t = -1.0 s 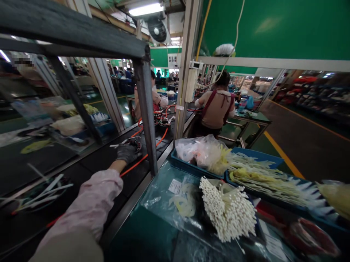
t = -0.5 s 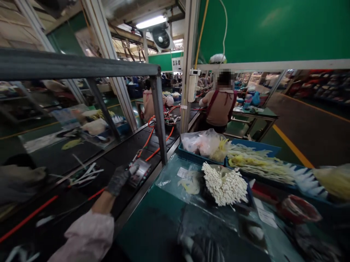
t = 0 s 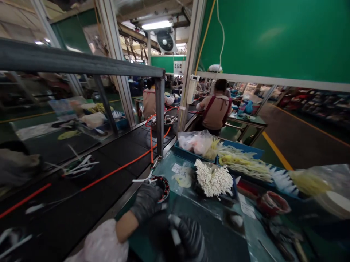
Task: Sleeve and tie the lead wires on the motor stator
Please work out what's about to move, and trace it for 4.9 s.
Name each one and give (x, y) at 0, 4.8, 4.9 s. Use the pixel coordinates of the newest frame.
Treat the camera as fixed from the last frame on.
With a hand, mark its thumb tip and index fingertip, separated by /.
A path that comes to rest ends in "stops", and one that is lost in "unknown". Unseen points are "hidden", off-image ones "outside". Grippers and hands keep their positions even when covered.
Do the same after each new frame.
motor stator with orange cable: (159, 188) (162, 219) (162, 219)
right hand: (174, 230)/(168, 215) (172, 233)/(170, 226) (173, 234)/(172, 224)

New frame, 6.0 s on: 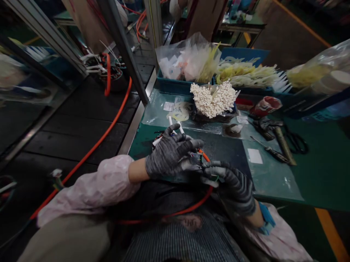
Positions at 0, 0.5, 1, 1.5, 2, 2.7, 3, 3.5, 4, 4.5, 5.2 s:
motor stator with orange cable: (171, 148) (171, 148) (168, 149) (168, 149) (171, 148) (169, 149) (170, 149) (172, 163) (172, 164) (182, 164) (190, 161)
curved green circuit board: (212, 177) (209, 142) (202, 143) (197, 144) (205, 138) (164, 151) (161, 155) hidden hidden hidden hidden
left hand: (199, 163)/(201, 148) (182, 164)/(190, 147) (179, 121)/(177, 115) (170, 117)/(167, 117) (160, 154)/(171, 153) (160, 169)/(167, 166) (152, 139)/(153, 124) (168, 184)/(171, 151) (171, 181)/(169, 151) (174, 183)/(181, 164) (188, 175)/(186, 153)
right hand: (205, 175)/(203, 172) (209, 142)/(208, 143) unknown

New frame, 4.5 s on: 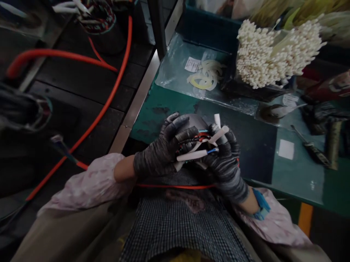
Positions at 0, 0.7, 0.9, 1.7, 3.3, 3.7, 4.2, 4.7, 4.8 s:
motor stator with orange cable: (196, 141) (205, 140) (208, 140) (193, 118) stops
white cable tie: hidden hidden hidden hidden (203, 143) (198, 128) (202, 132) stops
left hand: (186, 160)/(205, 143) (204, 155)/(210, 130) (205, 154)/(216, 130) (191, 125)/(197, 122) (199, 135)/(195, 131) (198, 134)/(196, 133) (198, 134)/(195, 134) (199, 135)/(197, 132) (198, 134)/(199, 131)
right hand: (196, 151)/(207, 130) (213, 154)/(209, 141) (211, 154)/(206, 144) (203, 119)/(196, 118) (206, 162)/(200, 155) (197, 122)/(197, 121) (208, 124)/(204, 120) (200, 138)/(195, 136) (198, 141)/(195, 138)

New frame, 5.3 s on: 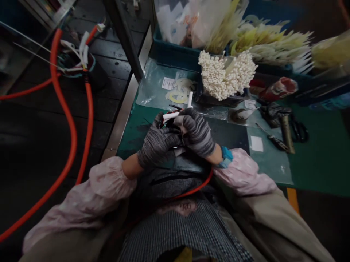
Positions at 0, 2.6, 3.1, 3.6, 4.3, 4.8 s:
motor stator with orange cable: (175, 129) (186, 129) (183, 129) (184, 129) (183, 129) (180, 128)
curved green circuit board: hidden (195, 130) (195, 130) (195, 131) (188, 139) (188, 135)
white cable tie: hidden (205, 124) (209, 121) (209, 122) (212, 113) (203, 120)
white cable tie: hidden (184, 150) (184, 147) (186, 143) (192, 134) (181, 147)
left hand: (183, 144)/(183, 143) (183, 148)/(182, 141) (182, 145)/(182, 139) (183, 145)/(180, 140) (180, 148)/(178, 143) (178, 122)/(174, 114)
right hand: (180, 126)/(176, 128) (185, 140)/(187, 131) (186, 139)/(185, 136) (183, 154)/(180, 149) (206, 124)/(205, 124) (240, 113)/(247, 114)

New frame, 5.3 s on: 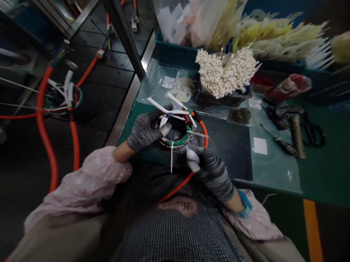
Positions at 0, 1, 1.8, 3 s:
motor stator with orange cable: (175, 130) (176, 145) (211, 135) (201, 134)
curved green circuit board: (182, 140) (183, 156) (202, 148) (196, 145)
small white glue bottle: (192, 156) (202, 168) (223, 152) (245, 111)
white cable tie: (197, 134) (207, 166) (208, 164) (209, 160)
white cable tie: (172, 157) (179, 177) hidden (177, 170)
left hand: (170, 125)/(172, 110) (173, 164)/(179, 141) (224, 130)/(216, 120) (196, 146)/(201, 118)
right hand: (191, 160)/(189, 150) (193, 166)/(192, 160) (214, 148)/(216, 144) (230, 144)/(222, 140)

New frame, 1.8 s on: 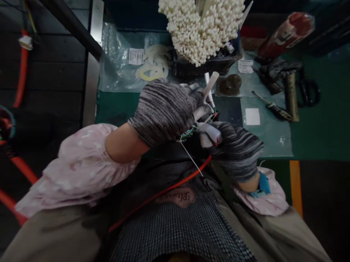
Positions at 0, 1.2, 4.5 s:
motor stator with orange cable: (191, 120) (183, 119) outside
small white glue bottle: (212, 134) (235, 78) (235, 78)
white cable tie: (191, 158) (197, 148) outside
white cable tie: hidden (158, 170) outside
left hand: (210, 108)/(200, 97) (183, 132)/(182, 97) (106, 149)/(108, 140)
right hand: (202, 132)/(205, 126) (219, 123)/(210, 120) (175, 105)/(172, 100)

